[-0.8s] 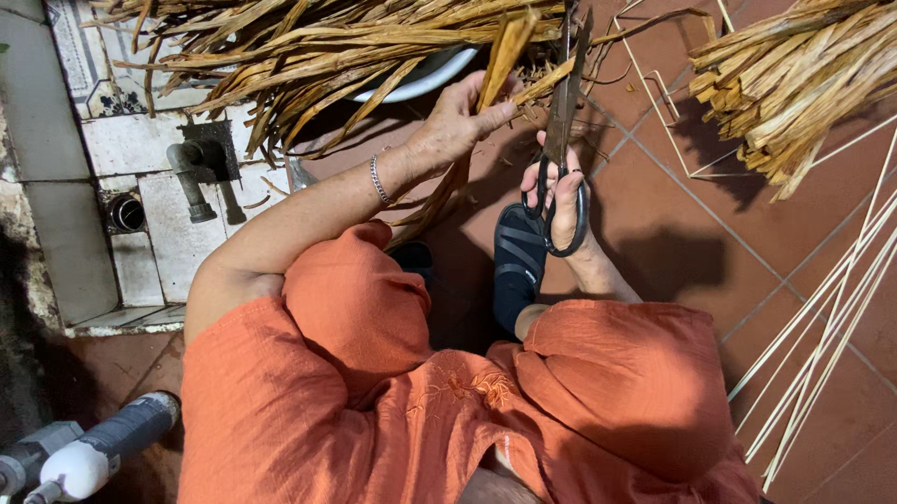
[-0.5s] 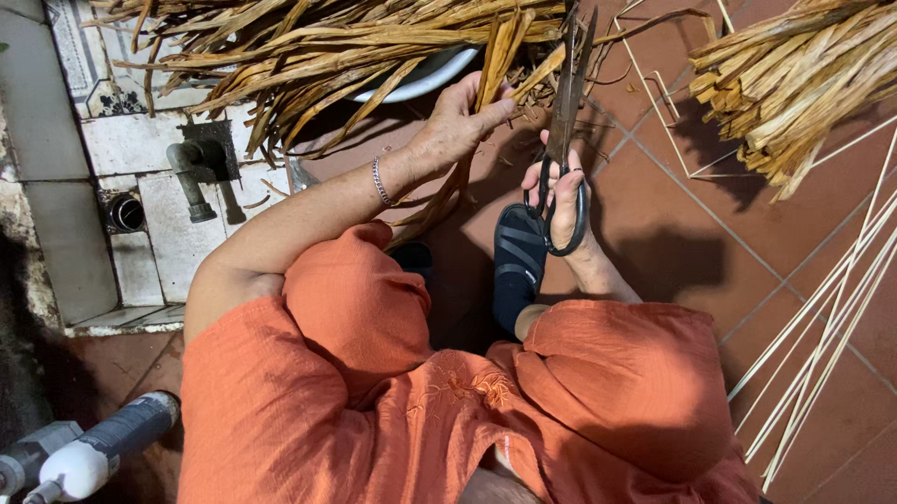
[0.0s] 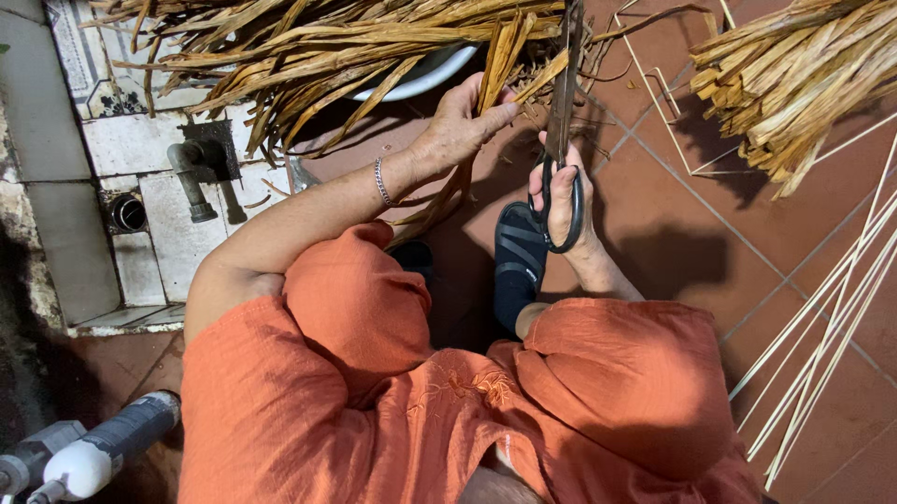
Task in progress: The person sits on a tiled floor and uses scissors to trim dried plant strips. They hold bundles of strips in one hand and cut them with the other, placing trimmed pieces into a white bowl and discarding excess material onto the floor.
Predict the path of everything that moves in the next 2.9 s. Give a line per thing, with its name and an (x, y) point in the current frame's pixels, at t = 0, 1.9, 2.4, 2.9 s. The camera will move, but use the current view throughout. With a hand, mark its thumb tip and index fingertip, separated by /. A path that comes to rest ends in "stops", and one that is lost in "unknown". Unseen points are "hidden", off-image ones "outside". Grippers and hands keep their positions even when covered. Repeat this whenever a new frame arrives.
black-handled scissors: (559, 137) (568, 167) (570, 192) (557, 197)
small bunch of dried plant strips: (482, 112) (103, 75) hidden hidden
left hand: (512, 108)/(508, 99) (230, 14)/(219, 7) unknown
right hand: (571, 173)/(545, 133) (552, 189)/(572, 178) (564, 219)/(584, 185) (557, 230)/(568, 198)

